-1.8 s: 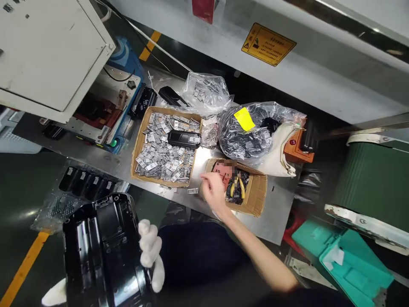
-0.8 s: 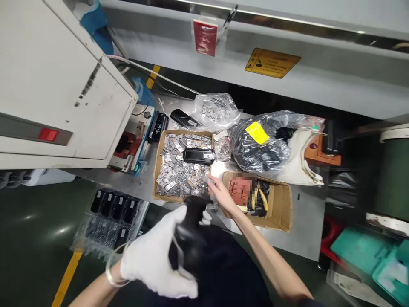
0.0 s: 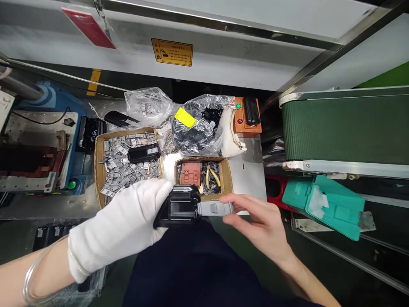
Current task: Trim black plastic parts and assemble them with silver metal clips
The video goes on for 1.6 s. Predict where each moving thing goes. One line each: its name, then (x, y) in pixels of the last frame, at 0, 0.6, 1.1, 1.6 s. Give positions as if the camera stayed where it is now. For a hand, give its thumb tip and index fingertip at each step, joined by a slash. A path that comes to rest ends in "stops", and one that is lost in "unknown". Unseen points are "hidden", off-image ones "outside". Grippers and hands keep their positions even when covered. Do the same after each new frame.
black plastic housing: (178, 206) (191, 195) (184, 177) (161, 176)
silver metal clip: (215, 208) (195, 198) (192, 184) (160, 175)
left hand: (166, 213)/(176, 195) (182, 201)/(186, 180) (177, 183)/(186, 165) (162, 182)/(155, 163)
right hand: (220, 218)/(218, 205) (206, 199)/(198, 192) (200, 183)/(203, 195) (217, 121)/(213, 119)

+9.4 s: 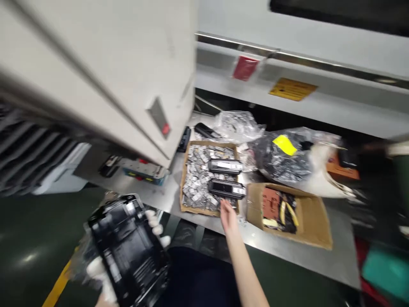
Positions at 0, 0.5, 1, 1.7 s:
black plastic housing: hidden (94, 249) (152, 199) (143, 149)
right hand: (224, 198)/(223, 201) (104, 266)/(102, 226) (154, 216)/(162, 190) (145, 159)/(156, 142)

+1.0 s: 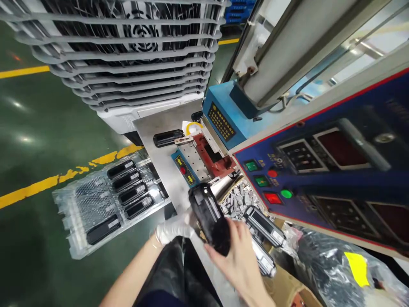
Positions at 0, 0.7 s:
black plastic housing: (210, 217) (216, 154)
right hand: (206, 240)/(224, 216) (214, 165)/(231, 156)

